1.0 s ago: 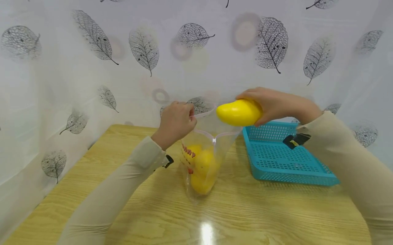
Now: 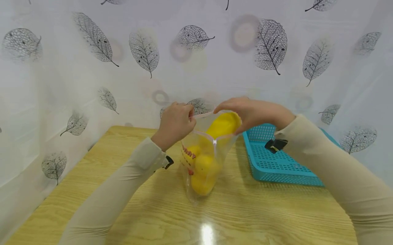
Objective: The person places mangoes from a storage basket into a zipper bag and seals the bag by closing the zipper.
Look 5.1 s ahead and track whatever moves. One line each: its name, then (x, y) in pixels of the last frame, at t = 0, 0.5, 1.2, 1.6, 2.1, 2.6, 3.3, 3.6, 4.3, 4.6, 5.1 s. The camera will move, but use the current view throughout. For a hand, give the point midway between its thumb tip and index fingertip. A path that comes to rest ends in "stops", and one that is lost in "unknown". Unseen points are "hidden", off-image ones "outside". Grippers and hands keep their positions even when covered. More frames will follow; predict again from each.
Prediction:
yellow mango: (222, 128) (212, 138) (211, 139) (207, 142) (200, 142) (204, 144) (205, 143) (206, 144) (208, 140) (209, 138) (213, 142)
clear zipper bag of mangoes: (207, 154) (206, 155) (204, 155) (194, 155) (191, 156) (192, 156) (193, 155) (195, 155) (194, 146) (196, 146) (199, 146)
left hand: (190, 119) (188, 119) (189, 116) (191, 114) (196, 122) (196, 130) (195, 143) (197, 145) (179, 133) (177, 131) (171, 135)
right hand: (224, 125) (229, 129) (226, 133) (212, 139) (209, 137) (210, 138) (218, 124) (218, 113) (230, 114) (236, 118) (240, 123)

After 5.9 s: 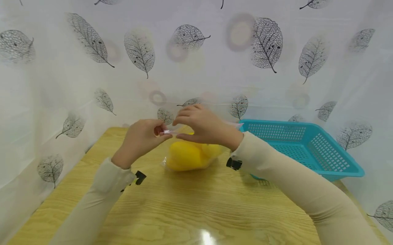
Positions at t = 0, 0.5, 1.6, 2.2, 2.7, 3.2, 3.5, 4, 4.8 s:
yellow mango: (212, 148) (210, 151) (210, 153) (210, 155) (211, 154) (212, 153) (212, 152) (211, 148) (211, 147)
left hand: (168, 136) (164, 138) (161, 137) (164, 137) (162, 138) stops
right hand: (175, 132) (170, 134) (176, 135) (174, 137) (183, 138) (192, 138) (196, 138) (205, 136) (217, 134)

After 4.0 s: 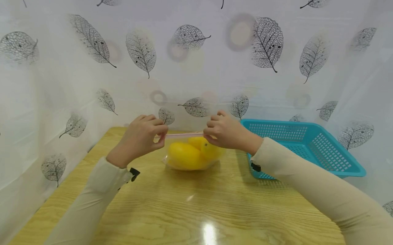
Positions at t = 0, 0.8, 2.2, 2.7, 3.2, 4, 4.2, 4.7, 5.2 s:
yellow mango: (211, 147) (211, 147) (212, 146) (212, 146) (212, 145) (210, 142) (210, 141) (209, 136) (204, 133)
left hand: (160, 136) (160, 137) (159, 137) (158, 137) (159, 138) (164, 146) (170, 149) (188, 152) (204, 162)
right hand: (206, 136) (217, 134) (233, 132) (237, 131) (239, 131) (234, 121) (233, 118) (218, 124) (209, 127)

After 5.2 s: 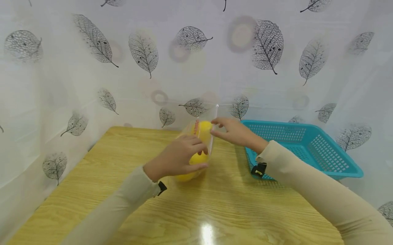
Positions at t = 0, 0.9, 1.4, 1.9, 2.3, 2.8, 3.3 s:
yellow mango: (206, 133) (209, 134) (213, 135) (208, 136) (196, 140) stops
clear zipper bag of mangoes: (193, 150) (202, 151) (207, 153) (201, 152) (187, 150) stops
left hand: (205, 161) (172, 159) (181, 162) (174, 159) (158, 148) (165, 136) (168, 148)
right hand: (210, 127) (222, 134) (228, 141) (223, 142) (213, 148) (211, 150) (210, 154)

